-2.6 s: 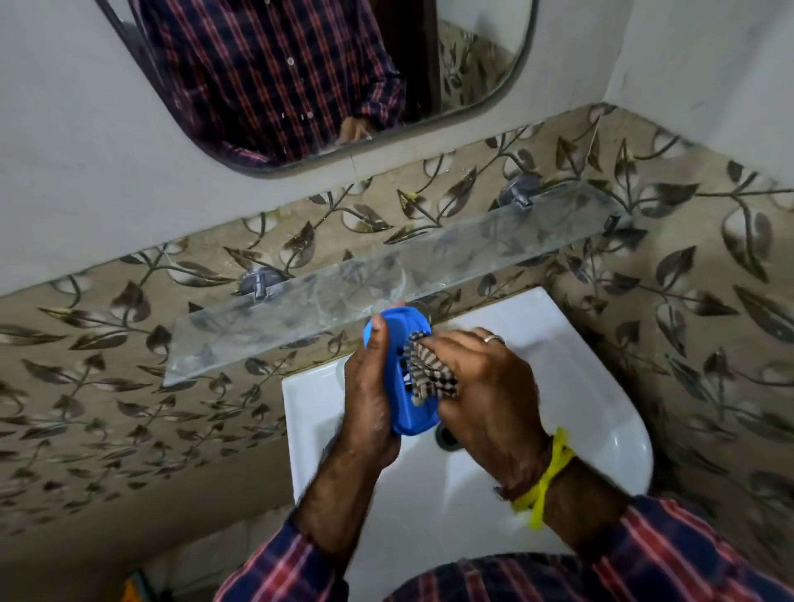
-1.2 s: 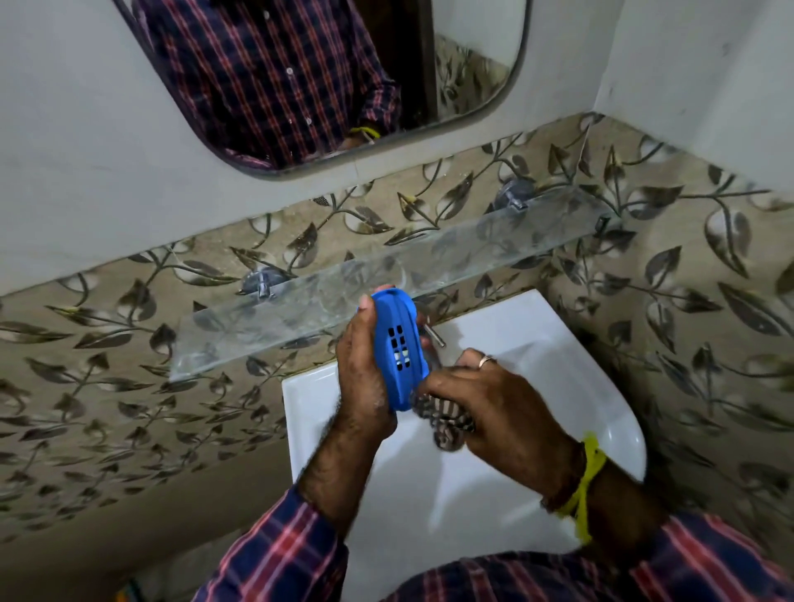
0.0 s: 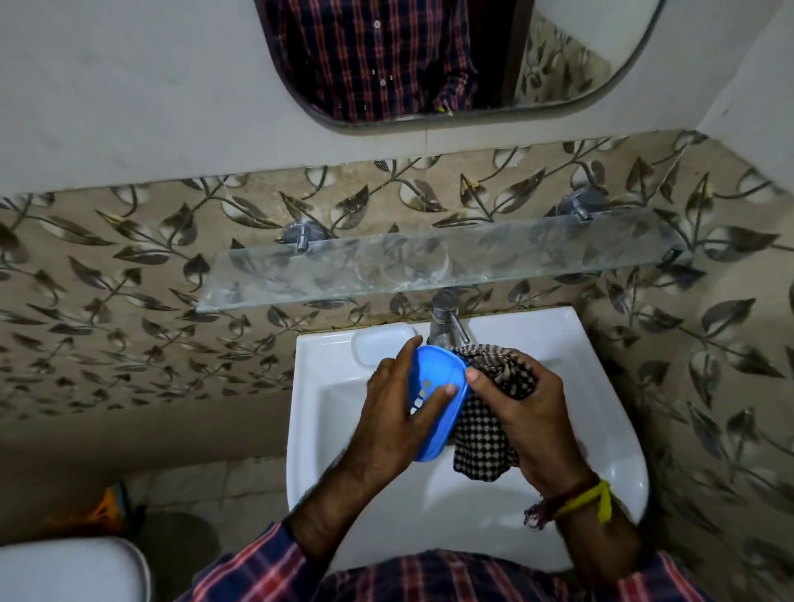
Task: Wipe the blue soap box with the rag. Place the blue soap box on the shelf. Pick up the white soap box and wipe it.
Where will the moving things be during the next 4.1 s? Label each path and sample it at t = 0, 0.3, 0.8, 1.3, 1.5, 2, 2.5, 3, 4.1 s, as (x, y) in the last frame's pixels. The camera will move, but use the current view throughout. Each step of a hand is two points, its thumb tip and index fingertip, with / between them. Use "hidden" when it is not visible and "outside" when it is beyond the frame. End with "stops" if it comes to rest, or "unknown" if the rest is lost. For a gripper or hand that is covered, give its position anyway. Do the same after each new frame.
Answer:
blue soap box base: (435, 400) (415, 413) (423, 357) (407, 267) (406, 262) stops
white soap box lid: (381, 344) (381, 344) (381, 344) (381, 344) (381, 344) (381, 344) (370, 348) (370, 359) (496, 392)
black and white checkered rag: (489, 407) (491, 406) (499, 395) (498, 370) (501, 375) (505, 406) (509, 431) (461, 407) (451, 414)
left hand: (454, 383)/(422, 341) (413, 394)/(393, 365) (401, 358)/(380, 345) (394, 276)/(358, 280) (394, 269)/(358, 279) (366, 333)/(352, 346) (388, 379)/(363, 329) (354, 397)/(385, 344) (398, 330)/(430, 332)
right hand: (469, 372)/(474, 359) (472, 373)/(479, 366) (483, 359)/(489, 351) (483, 331)/(495, 323) (484, 336)/(496, 329) (490, 367)/(499, 367) (492, 393)/(502, 385) (447, 396)/(445, 376) (422, 385)/(424, 368)

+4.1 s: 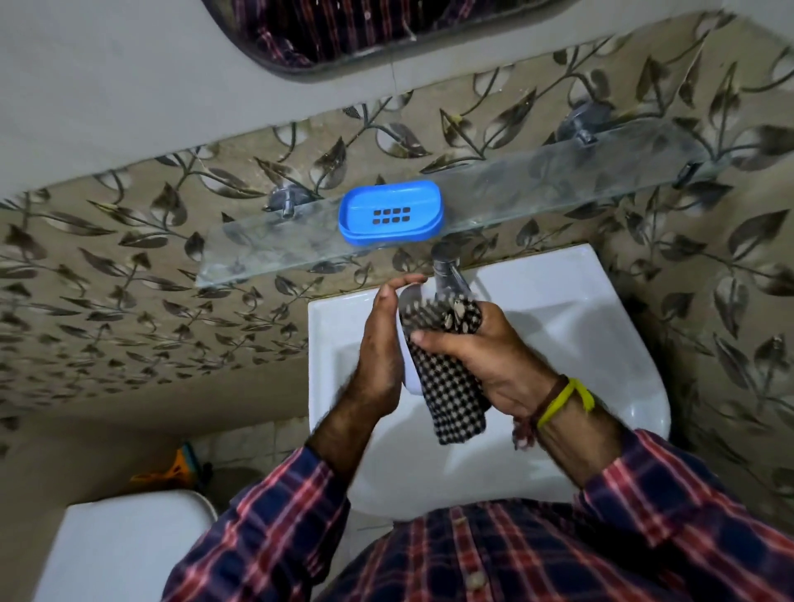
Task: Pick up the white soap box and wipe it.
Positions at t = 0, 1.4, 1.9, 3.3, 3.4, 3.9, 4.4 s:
white soap box lid: (411, 340) (417, 317) (409, 322) (391, 337) (392, 335) (407, 349) (388, 333)
black and white checkered rag: (444, 365) (450, 365) (451, 368) (440, 372) (440, 372) (449, 362) (427, 369)
left hand: (387, 287)/(421, 285) (403, 261)/(432, 270) (396, 293)/(419, 287) (373, 305)/(412, 313) (377, 302)/(415, 314) (392, 301)/(427, 303) (372, 279)/(413, 303)
right hand: (413, 339)/(415, 322) (408, 373)/(423, 344) (412, 374)/(425, 348) (400, 352)/(409, 340) (401, 355)/(408, 342) (413, 331)/(416, 320) (398, 388)/(404, 361)

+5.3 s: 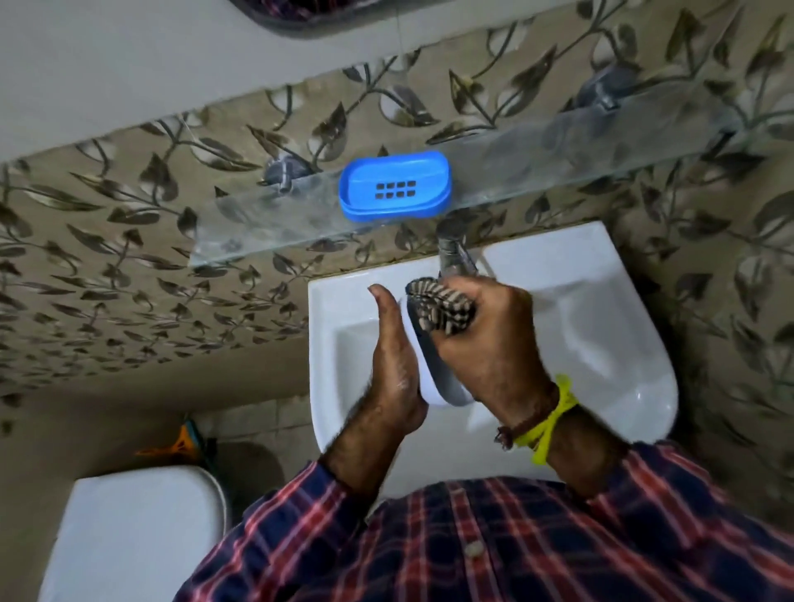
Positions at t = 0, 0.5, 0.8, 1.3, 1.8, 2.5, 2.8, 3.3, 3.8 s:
white soap box lid: (433, 353) (439, 362) (423, 348) (420, 327) (416, 315) (412, 347) (424, 355) (405, 351) (402, 342)
black and white checkered rag: (440, 307) (438, 325) (431, 326) (435, 378) (423, 332) (409, 318) (430, 319) (518, 326) (439, 324)
left hand: (381, 287)/(454, 290) (397, 294)/(459, 306) (379, 280)/(452, 295) (390, 255)/(425, 274) (389, 259)/(437, 282) (384, 286)/(437, 298) (390, 272)/(439, 292) (406, 342)/(410, 323) (392, 339)/(392, 327)
right hand: (424, 305)/(429, 306) (444, 331)/(415, 312) (431, 328)/(417, 325) (443, 380)/(422, 380) (407, 347)/(431, 342) (405, 312)/(383, 300) (427, 326)/(405, 316) (486, 301)/(492, 278) (436, 330)/(422, 303)

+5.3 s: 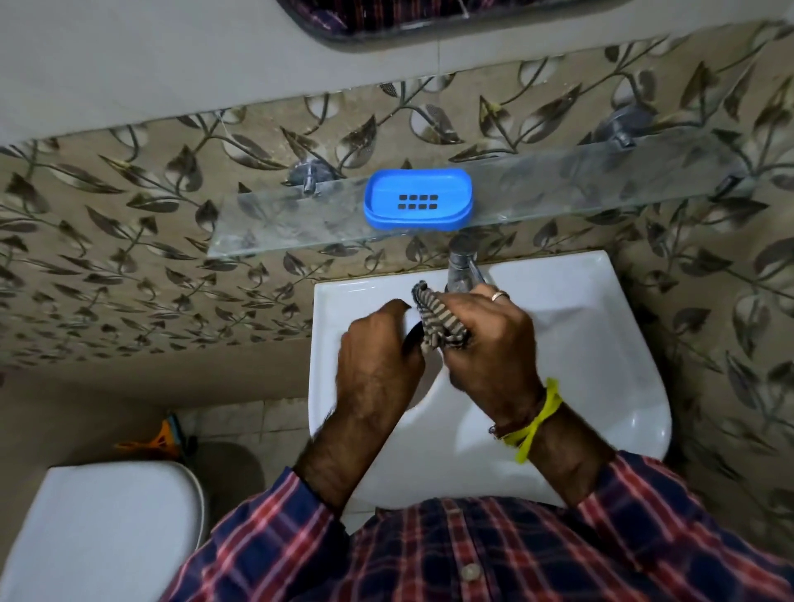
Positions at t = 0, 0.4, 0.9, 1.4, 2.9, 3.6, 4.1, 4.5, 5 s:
white soap box lid: (416, 338) (418, 328) (419, 327) (415, 326) (402, 336) (409, 336) (413, 343) (414, 360) (357, 374)
black and white checkered rag: (438, 319) (440, 306) (456, 309) (473, 302) (415, 378) (454, 359) (443, 344) (430, 332) (458, 393)
left hand: (412, 322)/(409, 321) (417, 305)/(415, 293) (415, 316)/(422, 302) (384, 328)/(391, 308) (368, 298)/(431, 307) (363, 300)/(415, 295) (382, 304)/(440, 306) (389, 310)/(443, 313) (323, 331)/(364, 343)
right hand: (442, 306)/(431, 295) (444, 291)/(430, 273) (458, 297)/(441, 276) (461, 296)/(458, 271) (426, 374)/(395, 342) (455, 352)/(436, 329) (453, 341)/(433, 316) (445, 342)/(418, 303) (434, 370)/(428, 361)

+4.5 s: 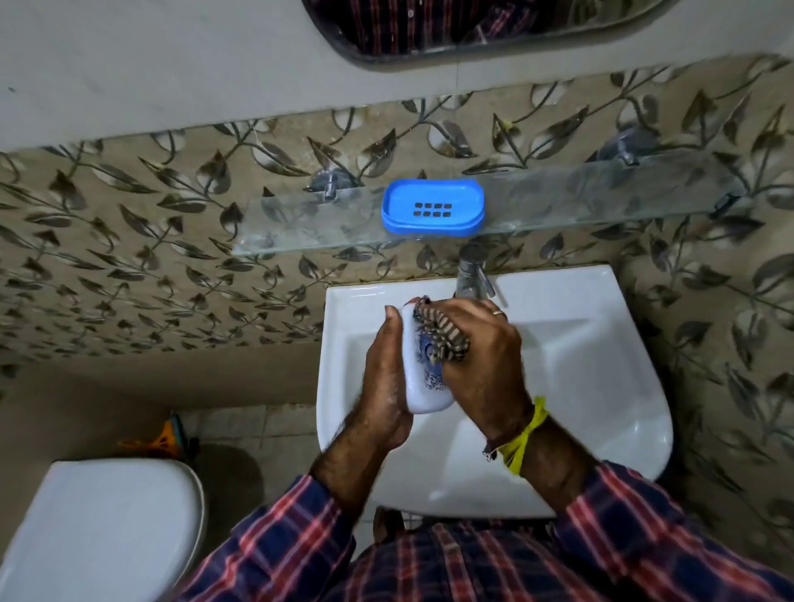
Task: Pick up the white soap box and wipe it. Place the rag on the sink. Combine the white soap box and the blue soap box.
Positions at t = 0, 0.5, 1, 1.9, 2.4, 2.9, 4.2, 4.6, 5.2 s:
blue soap box base: (433, 209) (433, 209) (433, 209) (433, 209) (433, 209) (436, 200) (475, 271) (466, 279) (461, 280)
white soap box lid: (424, 357) (366, 372) (329, 384) (345, 347) (385, 316) (352, 270) (405, 261) (426, 265) (436, 266)
black and white checkered rag: (440, 331) (462, 392) (409, 361) (366, 309) stops
left hand: (403, 309)/(453, 314) (336, 330)/(374, 343) (329, 357)/(314, 358) (325, 317)/(382, 326) (386, 297)/(390, 285) (342, 259)/(337, 230) (398, 234)/(407, 195) (418, 232)/(426, 195) (431, 242)/(422, 202)
right hand: (455, 341)/(430, 303) (442, 371)/(437, 361) (404, 337)/(412, 334) (427, 300)/(434, 278) (448, 236)/(465, 220) (436, 240)/(458, 170) (490, 240)/(465, 224) (463, 246)/(463, 213) (457, 259)/(467, 214)

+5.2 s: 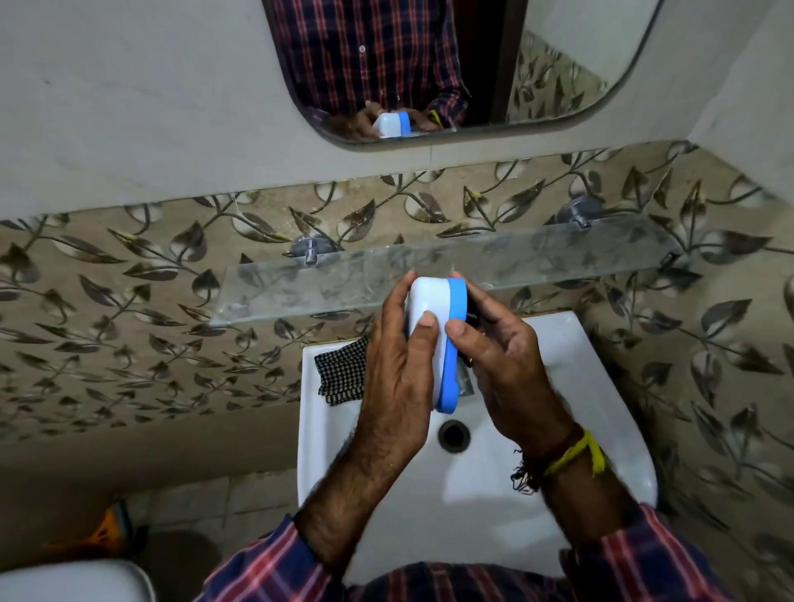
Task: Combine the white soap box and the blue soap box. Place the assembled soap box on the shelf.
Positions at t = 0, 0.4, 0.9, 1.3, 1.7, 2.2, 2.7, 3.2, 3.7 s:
blue soap box base: (453, 344) (447, 352) (444, 359) (458, 328) (462, 324) (456, 268) (465, 271) stops
white soap box lid: (429, 333) (426, 340) (424, 351) (438, 305) (448, 300) (452, 241) (465, 242) (464, 249) (460, 249)
left hand: (426, 312)/(411, 270) (423, 320)/(411, 278) (415, 331)/(411, 288) (448, 319)/(430, 269) (422, 349)/(414, 276) (428, 288)/(407, 229) (442, 281)/(421, 219) (438, 294)/(406, 235) (425, 292)/(395, 223)
right hand: (449, 325)/(452, 279) (440, 331)/(445, 291) (437, 338)/(440, 297) (463, 306)/(460, 255) (486, 288)/(464, 267) (483, 257)/(489, 216) (487, 272)/(509, 232) (489, 281)/(509, 235) (496, 283)/(526, 247)

